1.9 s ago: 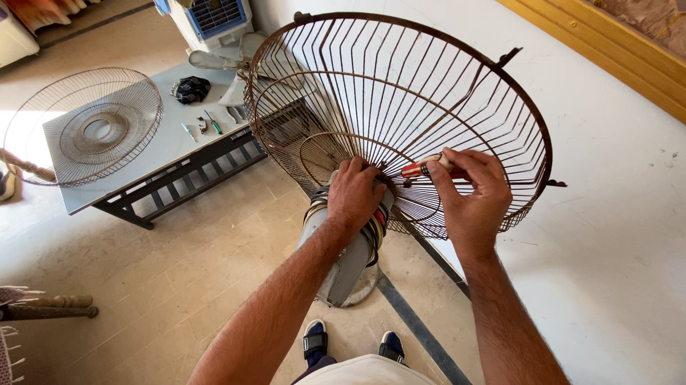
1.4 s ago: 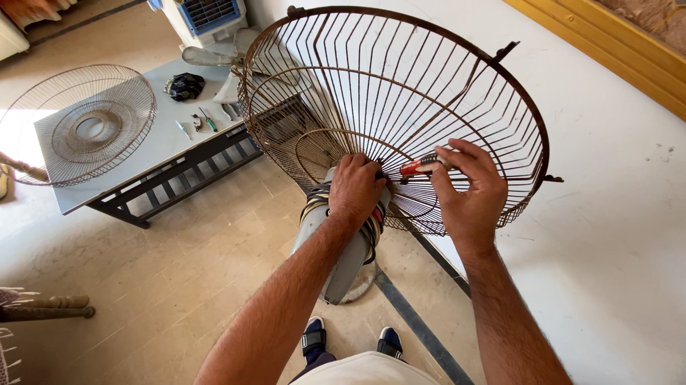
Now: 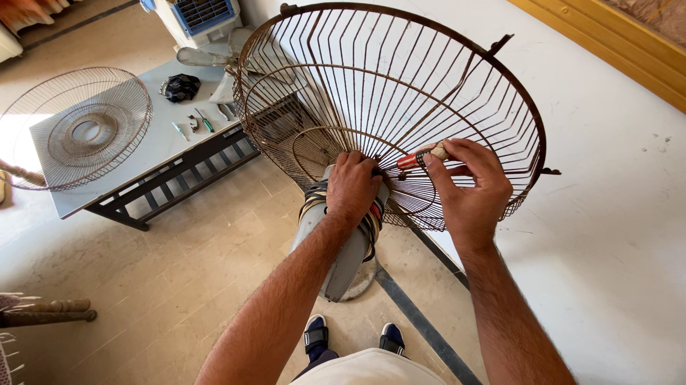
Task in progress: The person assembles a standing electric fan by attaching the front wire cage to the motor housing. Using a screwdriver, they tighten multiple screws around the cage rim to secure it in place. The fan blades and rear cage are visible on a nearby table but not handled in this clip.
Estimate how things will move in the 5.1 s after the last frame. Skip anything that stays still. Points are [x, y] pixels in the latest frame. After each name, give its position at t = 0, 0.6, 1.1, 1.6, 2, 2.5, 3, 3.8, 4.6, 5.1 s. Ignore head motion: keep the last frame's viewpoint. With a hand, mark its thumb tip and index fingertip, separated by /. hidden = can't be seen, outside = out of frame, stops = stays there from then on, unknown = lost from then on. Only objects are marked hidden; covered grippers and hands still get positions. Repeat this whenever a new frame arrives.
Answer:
left hand: [379, 179]/[373, 165] [380, 188]/[370, 161] stops

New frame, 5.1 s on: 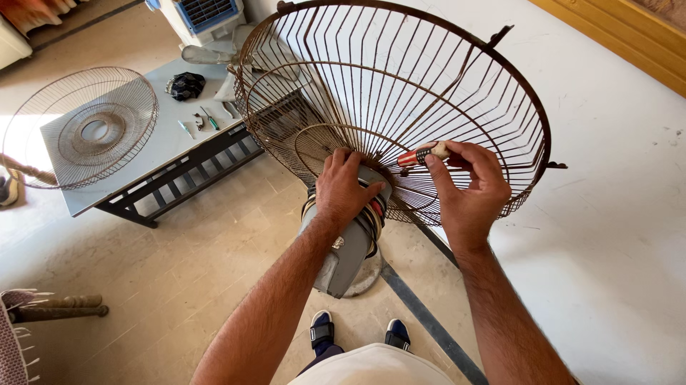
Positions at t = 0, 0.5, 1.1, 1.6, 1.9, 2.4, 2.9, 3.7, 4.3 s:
red flag-pattern screwdriver: [414, 157] [418, 156] [419, 156] [419, 156] [418, 157] [419, 157] [420, 157] [449, 162] [439, 172]
left hand: [383, 189]/[364, 159] [382, 189]/[363, 159] [383, 188]/[364, 160] [382, 188]/[364, 161] [382, 187]/[364, 160] [379, 184]/[362, 158] [377, 182]/[366, 161] [378, 170]/[375, 163] [379, 171]/[378, 163]
right hand: [431, 156]/[446, 143] [436, 154]/[450, 142] [440, 154]/[455, 138] [443, 156]/[455, 137] [438, 158]/[451, 143] [442, 156]/[456, 138] [444, 157]/[457, 137] [479, 157]/[498, 144] [458, 161]/[470, 147]

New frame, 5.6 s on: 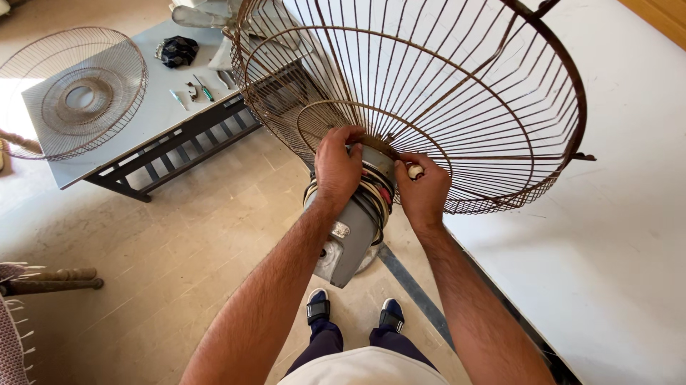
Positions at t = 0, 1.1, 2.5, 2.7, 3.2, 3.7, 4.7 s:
red flag-pattern screwdriver: [415, 172] [409, 169] [412, 170] [413, 174] [422, 200] [423, 208] [324, 301]
small dark screw: hidden hidden hidden hidden [401, 158] [396, 167] [298, 282]
left hand: [359, 146]/[361, 131] [357, 147]/[363, 138] [357, 144]/[365, 137] [362, 143]/[365, 137] [397, 162]/[395, 150] [389, 169]/[392, 162] [299, 266]/[309, 261]
right hand: [399, 162]/[401, 158] [392, 154]/[395, 155] [395, 152]/[396, 153] [397, 153]/[396, 154] [407, 157]/[404, 158] [405, 165]/[402, 166] [298, 280]/[306, 269]

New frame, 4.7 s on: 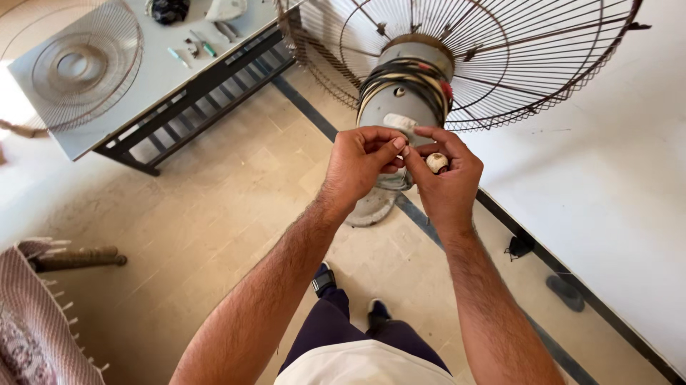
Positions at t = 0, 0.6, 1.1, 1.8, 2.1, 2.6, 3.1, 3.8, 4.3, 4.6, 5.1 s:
red flag-pattern screwdriver: [436, 164] [363, 283] [317, 245] [317, 197] [319, 201] [316, 198] [295, 191] [177, 191] [130, 161] [132, 109] [111, 39]
small dark screw: [402, 155] [336, 251] [313, 228] [318, 199] [320, 204] [317, 202] [296, 192] [193, 175] [144, 153] [141, 113] [135, 57]
small metal washer: hidden [334, 222] [334, 222] [334, 222] [334, 222] [335, 217] [337, 209] [279, 159] [249, 138] [243, 125] [236, 108]
left hand: [402, 139]/[406, 139] [296, 272]/[299, 269] [236, 248]/[236, 245] [293, 202]/[292, 199] [302, 205]/[302, 201] [301, 202]/[301, 201] [282, 187]/[284, 183] [149, 188]/[152, 177] [81, 164]/[84, 158] [77, 108]/[76, 99] [93, 44]/[95, 41]
right hand: [407, 148]/[413, 137] [331, 278]/[331, 268] [293, 238]/[297, 233] [308, 194]/[310, 193] [311, 199]/[312, 197] [308, 197]/[310, 195] [284, 188]/[286, 185] [156, 191]/[154, 182] [100, 167]/[105, 156] [106, 112]/[107, 103] [91, 40]/[91, 31]

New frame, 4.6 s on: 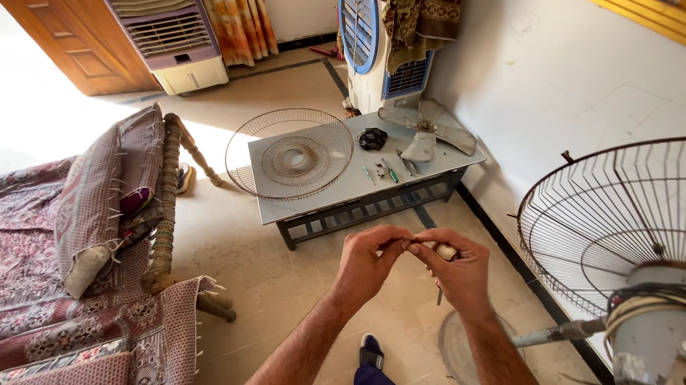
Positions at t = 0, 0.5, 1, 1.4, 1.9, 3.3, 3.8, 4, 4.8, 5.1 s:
red flag-pattern screwdriver: [444, 253] [406, 171] [385, 133] [383, 130] [378, 146] [378, 150] [402, 136] [412, 130] [508, 213] [551, 287]
small dark screw: [411, 242] [386, 159] [369, 127] [370, 128] [366, 145] [361, 157] stops
small metal washer: [406, 240] [393, 216] [383, 199] hidden hidden hidden hidden hidden hidden hidden
left hand: [407, 242]/[409, 234] [382, 167]/[380, 163] [368, 134]/[368, 134] [370, 136]/[370, 135] [354, 145]/[352, 140] [346, 145]/[344, 142] [355, 126]/[354, 122] [363, 118]/[363, 113] [481, 210]/[489, 213] [511, 274]/[520, 274]
right hand: [414, 246]/[418, 238] [386, 165]/[392, 160] [371, 131]/[373, 126] [372, 130]/[372, 127] [370, 147]/[370, 147] [370, 151]/[371, 150] [397, 123]/[399, 125] [430, 112]/[418, 116] [550, 220]/[548, 208] [591, 305]/[603, 292]

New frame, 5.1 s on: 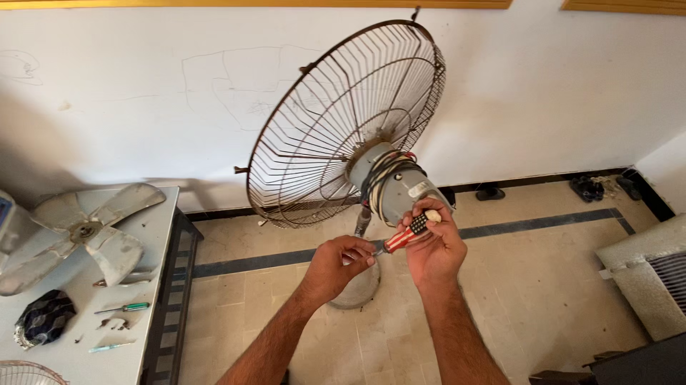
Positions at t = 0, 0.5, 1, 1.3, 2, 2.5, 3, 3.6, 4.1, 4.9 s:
red flag-pattern screwdriver: [401, 237] [408, 226] [347, 225] [313, 231] [315, 212] [323, 205] [322, 203] [321, 203] [321, 193] [318, 198]
left hand: [373, 261]/[372, 250] [370, 241]/[370, 237] [319, 213]/[324, 211] [321, 203]/[331, 204] [283, 180]/[304, 163] [300, 128]/[313, 102] [292, 129]/[317, 110] [290, 128]/[312, 111] [297, 147]/[307, 110] [293, 138]/[306, 109]
right hand: [434, 223]/[424, 206] [429, 218]/[428, 206] [353, 225]/[362, 223] [304, 236]/[313, 231] [322, 215]/[315, 206] [329, 215]/[322, 207] [326, 208]/[318, 204] [326, 207]/[318, 204] [328, 190]/[320, 188] [324, 197]/[318, 196]

